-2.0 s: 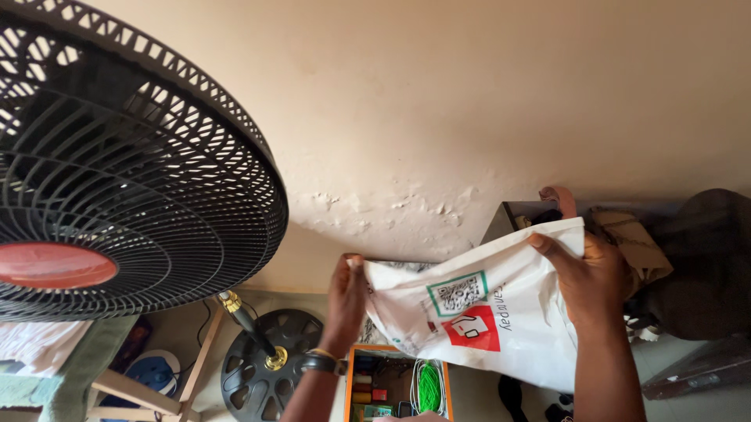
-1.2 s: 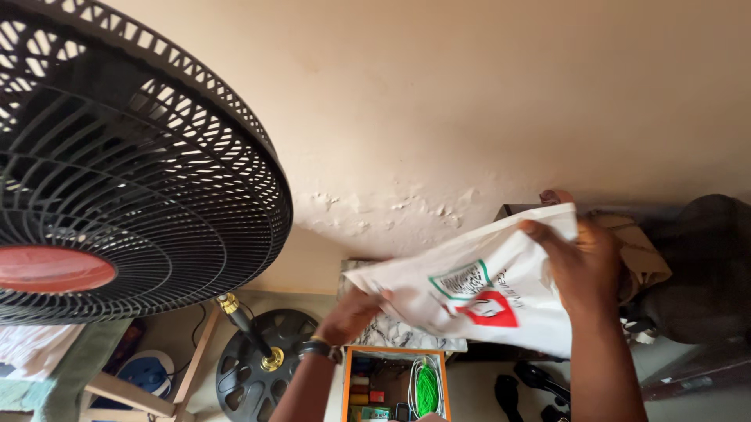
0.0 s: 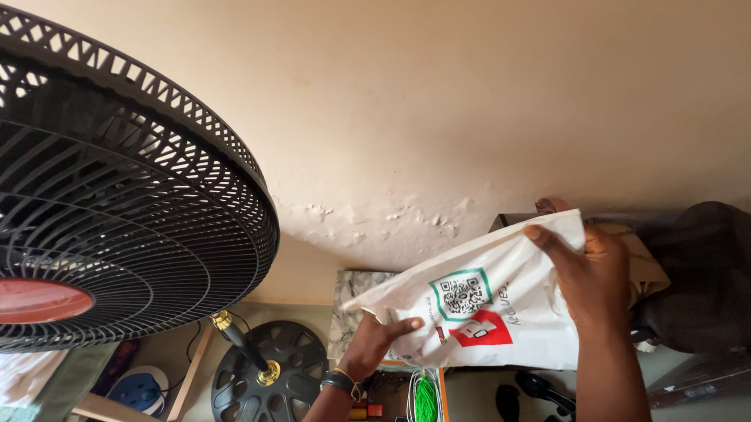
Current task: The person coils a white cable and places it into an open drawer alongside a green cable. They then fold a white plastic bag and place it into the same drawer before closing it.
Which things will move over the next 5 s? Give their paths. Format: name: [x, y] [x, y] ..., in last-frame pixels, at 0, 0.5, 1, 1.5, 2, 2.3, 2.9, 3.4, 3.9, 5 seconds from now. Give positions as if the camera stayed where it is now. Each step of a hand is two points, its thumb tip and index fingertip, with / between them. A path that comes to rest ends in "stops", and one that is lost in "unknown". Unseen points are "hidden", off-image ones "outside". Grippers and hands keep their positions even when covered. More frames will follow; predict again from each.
white printed plastic bag: [483, 297] [476, 299] [480, 293] [424, 200] [426, 235] [429, 228] [438, 234] [425, 258] [455, 258] [443, 251]
left hand: [418, 323]/[414, 312] [414, 316]/[410, 308] [411, 329]/[408, 317] [366, 262]/[368, 251] [368, 269]/[371, 259] [356, 270]/[362, 257] [323, 276]/[348, 252] [360, 269]/[360, 255] [450, 280]/[418, 226] [417, 304]/[413, 289]
right hand: [531, 231]/[542, 209] [522, 235]/[526, 235] [531, 224]/[541, 208] [497, 284]/[484, 275] [436, 302]/[429, 284] [449, 297]/[447, 273] [467, 292]/[459, 275] [473, 294]/[463, 279] [467, 293]/[449, 285] [451, 290]/[437, 277]

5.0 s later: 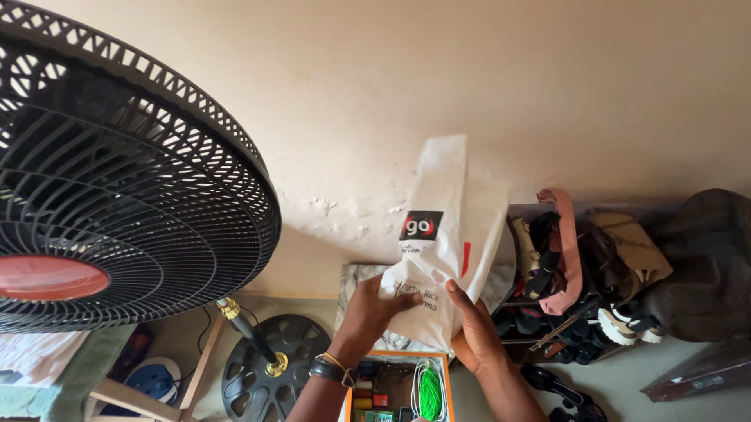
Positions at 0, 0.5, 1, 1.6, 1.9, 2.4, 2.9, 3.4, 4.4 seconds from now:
white printed plastic bag: [444, 249] [425, 248] [415, 273] [430, 275] [433, 277] [434, 273] [432, 274] [428, 273] [415, 234]
left hand: [419, 299]/[414, 285] [401, 277]/[401, 265] [403, 216]/[393, 215] [434, 205]/[415, 166] [433, 205]/[427, 160] [438, 206]/[430, 174] [430, 210]/[434, 192] [430, 201]/[432, 178] [425, 259]/[433, 257]
right hand: [453, 286]/[439, 274] [439, 327]/[438, 297] [440, 359]/[427, 343] [440, 350]/[432, 333] [447, 352]/[438, 329] [446, 346]/[439, 326] [445, 345]/[438, 329] [447, 345]/[436, 330] [477, 281]/[460, 275]

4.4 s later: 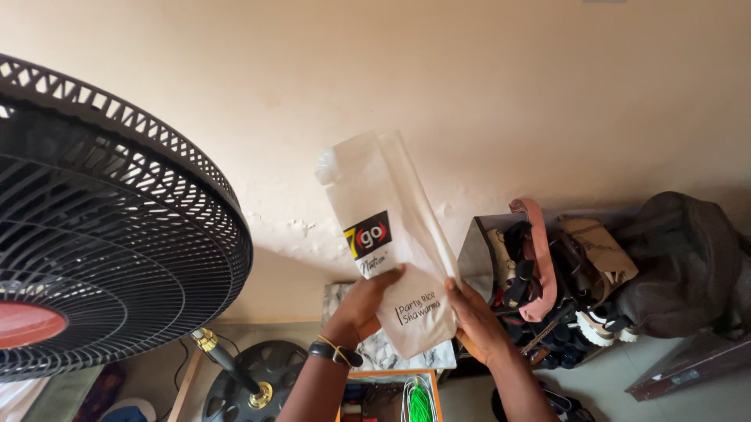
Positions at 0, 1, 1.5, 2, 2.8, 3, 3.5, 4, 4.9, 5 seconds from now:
white printed plastic bag: [391, 244] [378, 255] [406, 268] [394, 282] [417, 283] [417, 281] [417, 283] [420, 284] [448, 319] [459, 321]
left hand: [402, 268]/[410, 265] [397, 278]/[412, 273] [372, 267]/[371, 255] [358, 256]/[346, 247] [356, 237]/[344, 216] [360, 234]/[354, 220] [366, 223]/[360, 217] [376, 225]/[356, 206] [522, 359]/[509, 317] [532, 374]/[519, 326]
right hand: [454, 286]/[437, 281] [471, 290]/[448, 282] [491, 293]/[473, 289] [464, 305]/[453, 298] [488, 302]/[470, 297] [488, 303]/[471, 297] [492, 301]/[472, 295] [467, 307]/[468, 297] [442, 320]/[430, 318] [446, 318]/[431, 315]

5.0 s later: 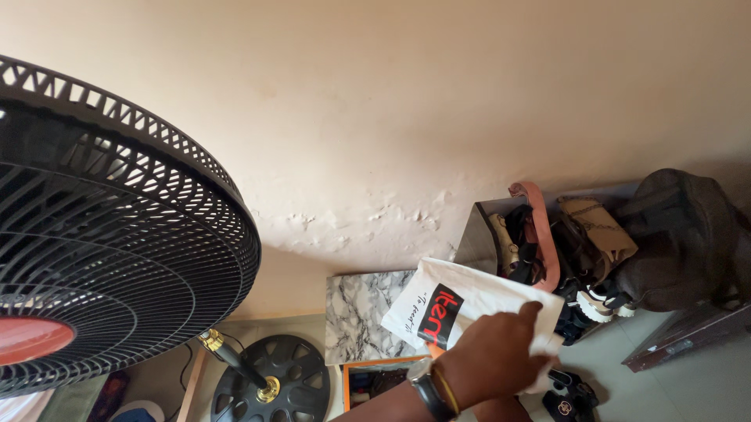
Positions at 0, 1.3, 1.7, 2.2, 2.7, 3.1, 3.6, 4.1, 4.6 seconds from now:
white printed plastic bag: [467, 308] [459, 290] [411, 274] [416, 281] [407, 302] [412, 298] [406, 313] [429, 330] [421, 341]
left hand: [545, 361]/[530, 313] [403, 281]/[423, 294] [368, 275]/[381, 286] [368, 282]/[388, 295] [357, 277]/[403, 276] [358, 277]/[397, 272] [370, 281]/[412, 281] [403, 293]/[405, 297] [403, 308]/[415, 336]
right hand: [452, 306]/[437, 302] [445, 307]/[437, 297] [458, 287]/[424, 283] [439, 295]/[431, 302] [414, 332]/[416, 338] [451, 285]/[476, 257] [428, 299]/[404, 308] [431, 326]/[410, 336] [432, 321]/[411, 336]

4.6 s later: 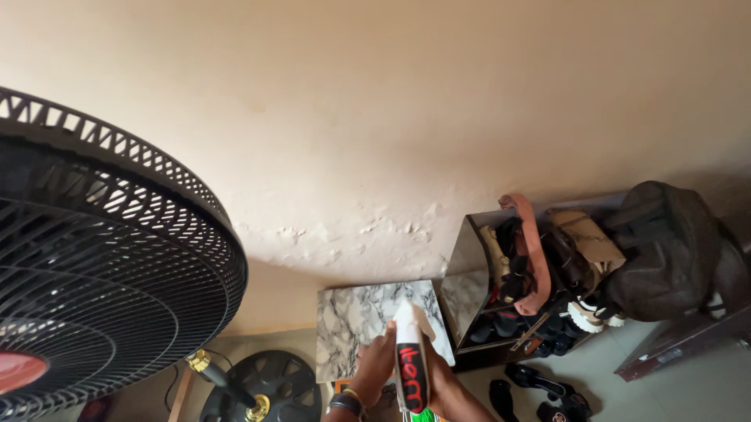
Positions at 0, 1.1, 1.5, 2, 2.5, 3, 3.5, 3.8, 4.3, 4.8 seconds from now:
white printed plastic bag: [412, 355] [399, 342] [396, 350] [392, 353] [377, 335] [383, 325] [383, 325] [386, 328] [384, 325] [392, 328]
left hand: [393, 322]/[406, 351] [397, 335]/[407, 333] [379, 322]/[403, 329] [371, 319]/[406, 328] [350, 311]/[378, 316] [364, 308]/[389, 306] [370, 303]/[374, 294] [372, 300]/[358, 282] [358, 279]/[350, 290] [375, 288]/[366, 296]
right hand: [423, 334]/[402, 351] [418, 324]/[428, 326] [433, 346]/[443, 346] [405, 349]/[396, 326] [404, 333]/[396, 336] [390, 356]/[386, 343] [395, 356]/[388, 348] [401, 363]/[402, 332] [404, 365]/[408, 339] [413, 360]/[418, 337]

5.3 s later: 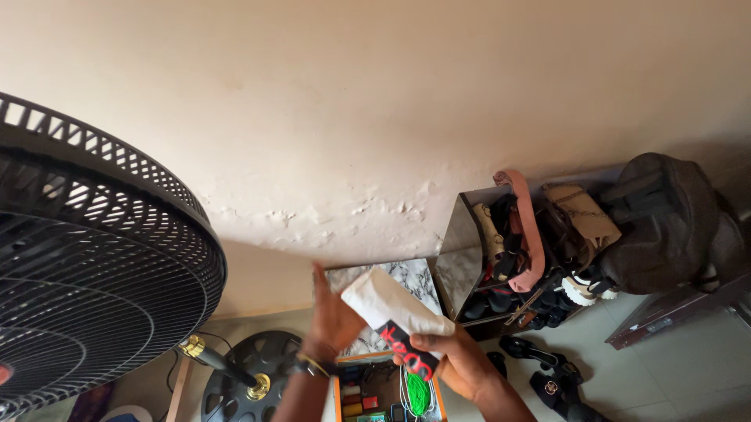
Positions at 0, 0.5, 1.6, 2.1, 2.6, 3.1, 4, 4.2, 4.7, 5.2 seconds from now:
white printed plastic bag: [395, 316] [383, 314] [347, 313] [348, 314] [363, 315] [377, 323] [388, 340] [387, 339] [374, 367] [386, 419]
left hand: [313, 268]/[378, 270] [355, 277]/[378, 284] [309, 277]/[335, 275] [310, 275]/[337, 274] [328, 275]/[353, 279] [357, 279]/[354, 283] [352, 301]/[380, 304] [350, 317]/[383, 305] [334, 334]/[356, 335] [366, 395]/[371, 393]
right hand: [418, 339]/[402, 324] [404, 329]/[402, 335] [400, 332]/[394, 324] [394, 323]/[394, 342] [381, 336]/[375, 311] [379, 362]/[379, 349] [406, 375]/[407, 353] [399, 369]/[392, 356] [389, 387]/[385, 378] outside/[403, 416]

